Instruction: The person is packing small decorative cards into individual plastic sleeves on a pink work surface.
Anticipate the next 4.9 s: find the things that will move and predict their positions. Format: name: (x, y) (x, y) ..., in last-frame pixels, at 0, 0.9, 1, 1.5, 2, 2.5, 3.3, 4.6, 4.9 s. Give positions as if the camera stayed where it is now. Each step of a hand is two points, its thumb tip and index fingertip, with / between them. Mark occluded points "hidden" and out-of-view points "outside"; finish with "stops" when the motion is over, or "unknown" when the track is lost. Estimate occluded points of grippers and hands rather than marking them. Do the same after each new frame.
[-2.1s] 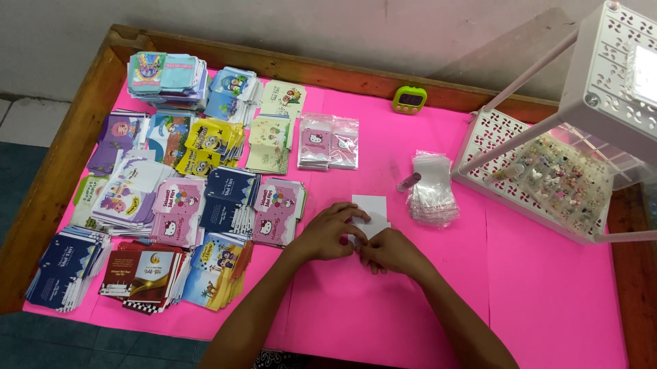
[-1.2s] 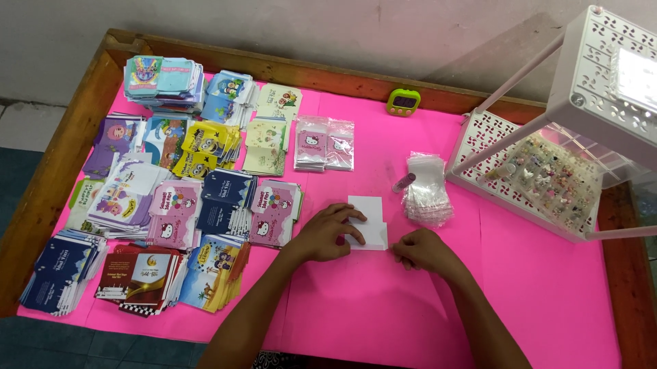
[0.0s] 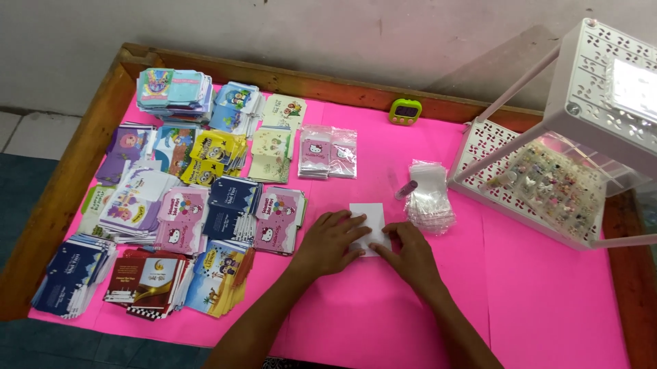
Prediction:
pink Hello Kitty envelope card with white back: (368, 229) (361, 248) (361, 248) (361, 249) (360, 248) (357, 246) stops
right hand: (375, 245)/(385, 232) (375, 245)/(381, 230) (375, 245)/(381, 231) (377, 246)/(381, 233) (380, 246)/(386, 232) (387, 249)/(382, 242) (393, 250)/(387, 239) (364, 227)/(376, 240) (377, 233)/(384, 247)

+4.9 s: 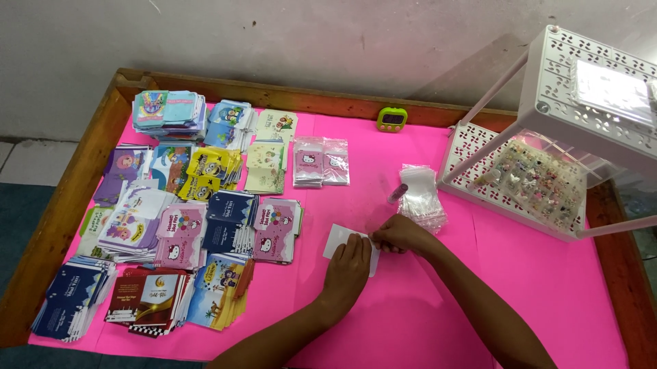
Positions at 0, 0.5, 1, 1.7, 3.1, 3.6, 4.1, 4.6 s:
pink Hello Kitty envelope card with white back: (351, 248) (352, 249) (350, 250) (359, 252) (377, 205) (364, 205) (365, 218) (370, 220)
left hand: (357, 254)/(363, 240) (354, 259)/(362, 239) (356, 262)/(363, 237) (348, 238)/(359, 232) (355, 230)/(353, 233) (357, 230)/(348, 224) (364, 236)/(358, 230) (354, 225)/(356, 229)
right hand: (372, 238)/(380, 250) (386, 238)/(395, 252) (381, 243)/(391, 257) (373, 254)/(380, 245) (380, 219)/(381, 228) (390, 224)/(383, 218) (383, 222)/(380, 218) (367, 231)/(365, 226)

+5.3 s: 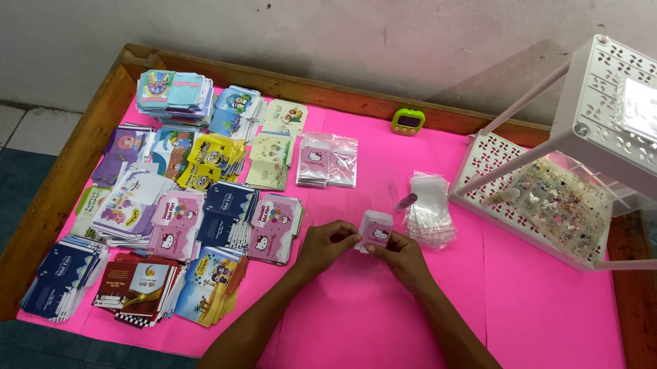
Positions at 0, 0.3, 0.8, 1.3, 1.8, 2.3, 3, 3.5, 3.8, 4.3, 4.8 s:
pink Hello Kitty envelope card with white back: (376, 233) (376, 232) (376, 233) (376, 235) (375, 237) (373, 241) (366, 234) (365, 234) (362, 231) stops
left hand: (358, 238)/(358, 233) (359, 239)/(361, 237) (360, 241)/(362, 239) (359, 242)/(361, 239) (358, 243)/(361, 241) (356, 245)/(358, 242) (348, 239)/(351, 234) (347, 237)/(350, 234) stops
right hand: (367, 249)/(369, 236) (367, 249)/(370, 235) (360, 250)/(367, 236) (367, 237)/(370, 237) (382, 234)/(382, 238) (379, 229)/(380, 238) (369, 245)/(375, 244) (366, 250)/(373, 240) (363, 254)/(370, 242) (367, 251)/(373, 233) (368, 252)/(372, 234)

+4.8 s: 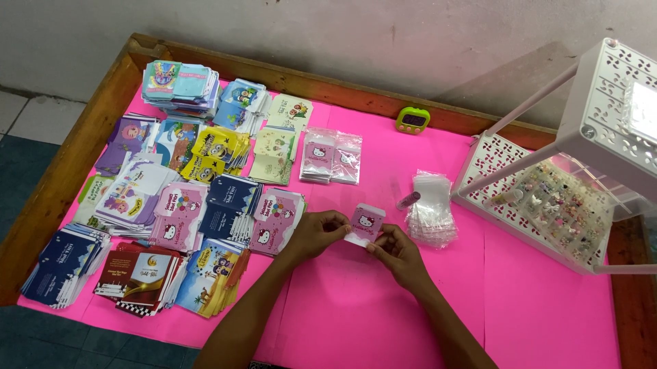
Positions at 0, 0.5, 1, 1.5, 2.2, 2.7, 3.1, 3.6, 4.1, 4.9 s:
pink Hello Kitty envelope card with white back: (365, 225) (370, 228) (351, 250) (352, 253) (360, 263) (349, 247) (349, 233) (359, 253) (356, 261) (346, 267)
left hand: (347, 230)/(350, 227) (353, 237)/(356, 235) (366, 242)/(363, 234) (361, 235)/(360, 232) (366, 241)/(368, 239) (350, 223)/(351, 222) (340, 212)/(344, 211) (354, 232)/(357, 227) (362, 242)/(366, 239) (354, 254)/(360, 250)
right hand: (369, 249)/(374, 231) (381, 233)/(376, 236) (366, 249)/(360, 249) (364, 247)/(358, 249) (371, 246)/(366, 256) (371, 252)/(371, 263) (370, 245)/(371, 241) (372, 240)/(368, 239) (368, 244)/(370, 240) (363, 254)/(363, 252)

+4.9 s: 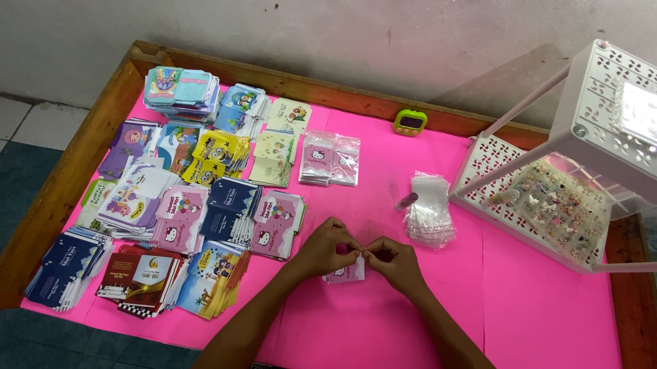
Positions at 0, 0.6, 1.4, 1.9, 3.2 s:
pink Hello Kitty envelope card with white back: (345, 268) (345, 267) (348, 240) (349, 245) (358, 262)
left hand: (354, 255)/(359, 251) (354, 255)/(358, 250) (347, 224)/(348, 224) (345, 222)/(348, 226) (359, 236)/(362, 235)
right hand: (363, 254)/(362, 252) (366, 253)/(363, 250) (372, 243)/(368, 244) stops

